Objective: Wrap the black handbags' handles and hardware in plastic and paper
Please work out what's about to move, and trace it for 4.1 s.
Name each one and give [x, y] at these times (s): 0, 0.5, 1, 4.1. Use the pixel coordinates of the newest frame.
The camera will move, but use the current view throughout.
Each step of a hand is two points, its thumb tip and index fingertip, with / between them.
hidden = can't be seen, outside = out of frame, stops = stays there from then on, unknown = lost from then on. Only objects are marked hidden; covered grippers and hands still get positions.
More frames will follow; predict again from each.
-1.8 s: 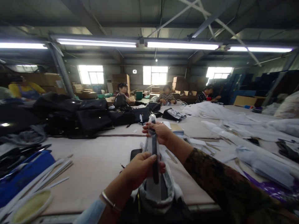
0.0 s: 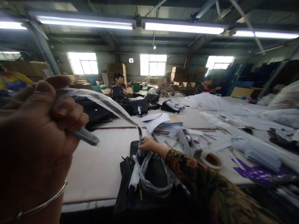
black handbag with plastic-wrapped straps: [152, 179] [155, 160] [148, 167] [152, 165]
right hand: [139, 149]/[140, 145] [128, 136]/[130, 141] [129, 156]/[132, 160] [137, 167]/[144, 168]

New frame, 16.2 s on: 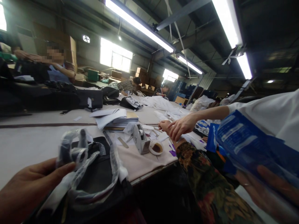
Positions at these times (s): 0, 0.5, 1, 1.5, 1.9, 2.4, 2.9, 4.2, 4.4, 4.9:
black handbag with plastic-wrapped straps: hidden [90, 184] [83, 189] [75, 189] [71, 190] [77, 192] [76, 191] [83, 187] stops
right hand: [176, 131]/[181, 131] [151, 125]/[151, 128] [59, 183]/[24, 153] [28, 176]/[44, 169] [19, 174]/[37, 167] [44, 171]/[48, 170] [32, 164]/[44, 166] [56, 164]/[47, 162] [64, 142]/[66, 151] [66, 153]/[72, 158]

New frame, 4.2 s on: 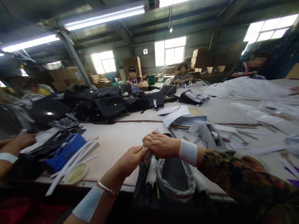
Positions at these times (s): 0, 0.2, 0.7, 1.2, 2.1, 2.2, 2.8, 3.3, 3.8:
black handbag with plastic-wrapped straps: [168, 175] [168, 175] [166, 174] [166, 172] [169, 181] [168, 181] [167, 177] stops
left hand: [149, 147]/[145, 159] [143, 143]/[142, 154] [155, 151]/[157, 157] [156, 154]/[156, 160] [152, 169]/[148, 174] [152, 168]/[150, 169] [159, 178]/[155, 179] [161, 177]/[163, 182] [161, 175]/[162, 181]
right hand: [150, 150]/[145, 147] [152, 137]/[153, 142] [152, 143]/[156, 148] [152, 147]/[157, 151] [158, 145]/[160, 151] [156, 150]/[160, 158] [158, 185]/[155, 191] [160, 188]/[157, 193] [161, 195]/[161, 195]

